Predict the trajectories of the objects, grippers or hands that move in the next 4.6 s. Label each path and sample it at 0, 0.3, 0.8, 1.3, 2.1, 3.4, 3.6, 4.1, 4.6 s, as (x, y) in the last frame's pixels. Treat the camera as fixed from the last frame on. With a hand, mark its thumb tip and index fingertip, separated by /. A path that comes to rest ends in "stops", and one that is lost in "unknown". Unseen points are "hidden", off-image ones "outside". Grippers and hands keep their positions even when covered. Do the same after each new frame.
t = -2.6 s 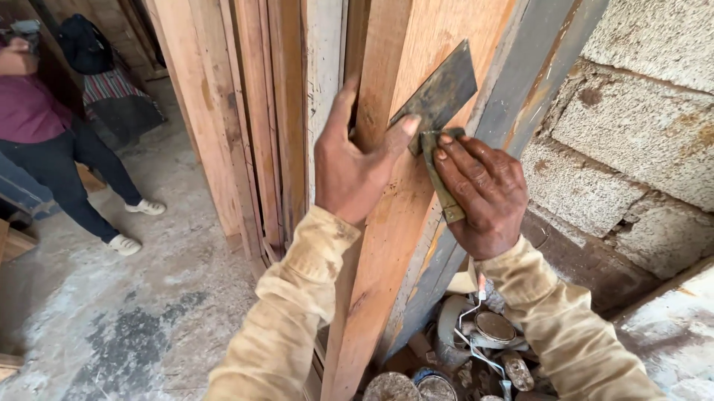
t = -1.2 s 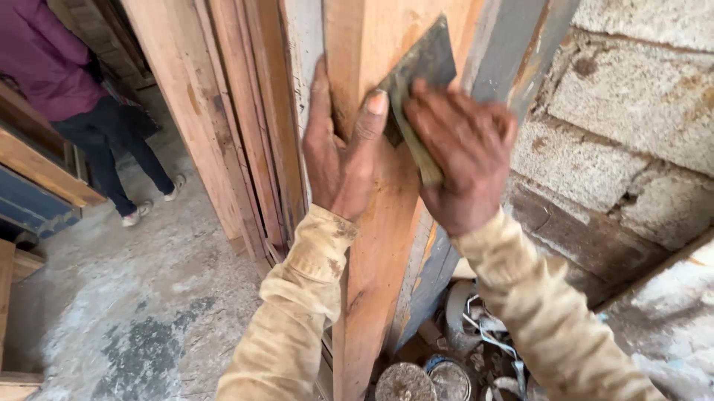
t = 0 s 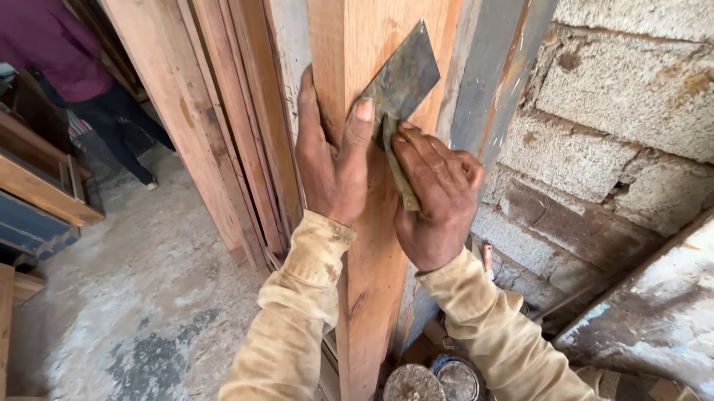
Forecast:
flat metal scraper blade: (402, 78) (400, 79) (391, 94) (395, 82) (404, 81) (398, 107) (412, 105) (413, 102) (395, 120)
folded dark sandpaper: (399, 163) (396, 153) (418, 84) (411, 111) (391, 166) (454, 183) (434, 184) (444, 202) (448, 211)
left hand: (364, 107)/(310, 63) (364, 107)/(309, 63) (364, 108)/(311, 65) (366, 106)/(311, 68) (365, 109)/(313, 66) (375, 125)/(380, 105) (393, 153)/(395, 108) (386, 165)/(385, 124) (353, 139)/(353, 146)
right hand: (422, 160)/(402, 126) (414, 135)/(397, 112) (441, 107)/(411, 76) (429, 120)/(406, 97) (409, 166)/(395, 131) (458, 192)/(454, 173) (434, 200)/(430, 178) (444, 212)/(440, 192) (447, 213)/(447, 180)

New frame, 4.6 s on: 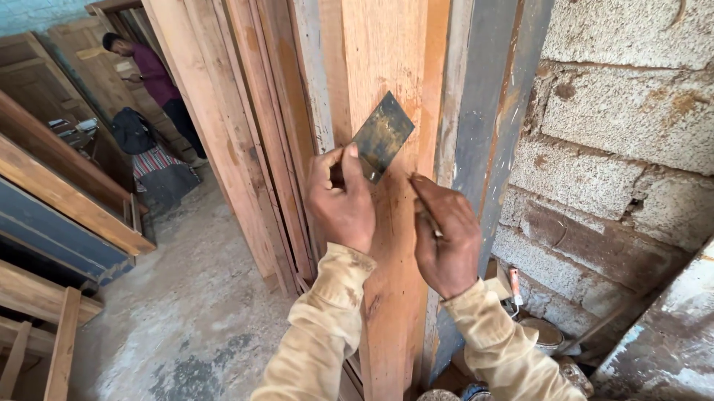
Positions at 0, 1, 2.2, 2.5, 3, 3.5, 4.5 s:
folded dark sandpaper: (425, 203) (374, 192) (385, 160) (386, 152) (378, 181) (382, 157) (383, 185)
left hand: (349, 150)/(351, 156) (351, 156)/(327, 125) (352, 160)/(328, 130) (352, 158)/(329, 130) (346, 160)/(327, 127) (376, 177)/(321, 132) (382, 180)/(323, 137)
right hand: (425, 204)/(422, 178) (378, 203)/(375, 172) (394, 169)/(385, 144) (398, 166)/(384, 141) (384, 170)/(373, 151) (390, 166)/(378, 141) (386, 181)/(374, 161)

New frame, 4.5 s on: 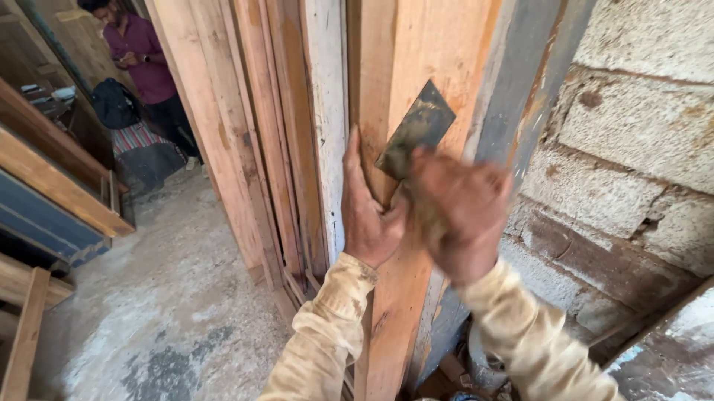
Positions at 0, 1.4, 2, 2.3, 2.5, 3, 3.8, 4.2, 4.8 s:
folded dark sandpaper: (422, 195) (432, 137) (423, 169) (431, 157) (435, 136) (432, 163) (428, 165) (426, 193) (418, 211)
left hand: (415, 188)/(352, 131) (407, 185)/(356, 131) (408, 185)/(357, 131) (409, 184)/(356, 132) (407, 187)/(357, 131) (406, 184)/(356, 131) (407, 188)/(358, 133) (405, 188)/(357, 134) (399, 190)/(358, 136)
right hand: (423, 190)/(416, 167) (435, 156)/(425, 127) (423, 169)/(429, 136) (432, 165)/(434, 132) (437, 151)/(437, 119) (433, 165)/(436, 143) (431, 161)/(436, 130) (425, 191)/(431, 166) (425, 226)/(425, 189)

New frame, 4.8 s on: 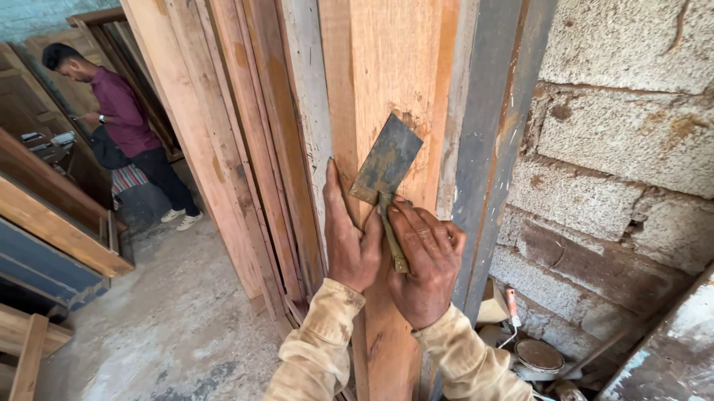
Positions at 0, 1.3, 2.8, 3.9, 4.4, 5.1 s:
folded dark sandpaper: (392, 232) (405, 214) (394, 216) (392, 218) (410, 179) (386, 191)
left hand: (373, 213)/(329, 164) (379, 210)/(329, 163) (377, 213)/(326, 166) (371, 213)/(321, 164) (379, 194)/(342, 186) (378, 198)/(350, 198)
right hand: (401, 245)/(395, 210) (418, 226)/(393, 203) (398, 224)/(380, 204) (385, 208)/(385, 185) (405, 187)/(403, 158) (389, 206)/(378, 174)

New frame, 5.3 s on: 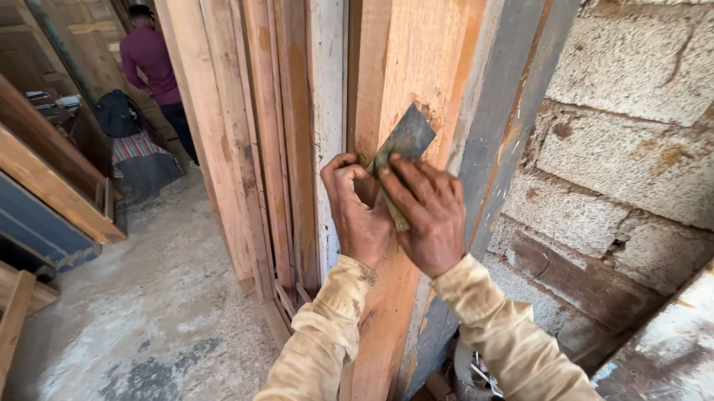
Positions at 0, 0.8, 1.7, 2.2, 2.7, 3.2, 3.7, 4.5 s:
flat metal scraper blade: (403, 140) (385, 154) (385, 157) (355, 189) (416, 230) (437, 261) (465, 249) (410, 194)
folded dark sandpaper: (390, 194) (397, 155) (453, 144) (462, 194) (458, 259) (403, 240) (414, 260) (470, 300)
left hand: (385, 183)/(362, 174) (387, 178)/(361, 175) (372, 181)/(351, 183) (329, 207)/(317, 210) (386, 270)/(380, 266) (421, 306)/(421, 300) (444, 311)/(446, 312) (387, 217)/(384, 219)
right hand: (403, 202)/(384, 167) (395, 174)/(394, 134) (439, 148)/(444, 132) (463, 196)/(454, 200) (448, 255)/(465, 219) (476, 286)/(457, 283) (476, 278)/(469, 280) (483, 312)/(485, 316)

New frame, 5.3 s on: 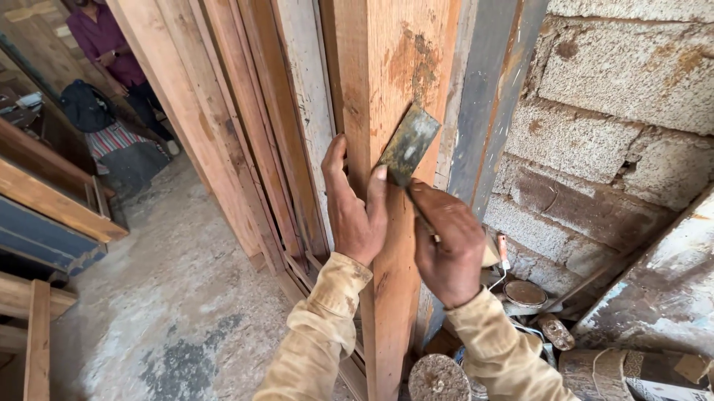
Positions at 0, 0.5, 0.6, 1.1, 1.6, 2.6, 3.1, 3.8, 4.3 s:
flat metal scraper blade: (409, 144) (408, 141) (408, 142) (408, 143) (408, 143) (411, 141) (413, 137) (413, 129) (410, 137)
folded dark sandpaper: (422, 209) (402, 203) (404, 202) (397, 206) (399, 201) (400, 196) (397, 192) (400, 173) (402, 185)
left hand: (381, 169)/(339, 138) (398, 194)/(340, 143) (400, 191)/(339, 141) (399, 189)/(341, 139) (393, 190)/(342, 141) (397, 189)/(345, 140) (396, 188)/(346, 139) (404, 186)/(346, 142) (403, 188)/(344, 143)
right hand: (423, 212)/(416, 193) (408, 209)/(403, 180) (406, 208)/(402, 179) (410, 214)/(399, 178) (406, 211)/(398, 178) (407, 204)/(399, 172) (406, 201)/(395, 170) (403, 177)/(398, 153) (405, 176)/(400, 153)

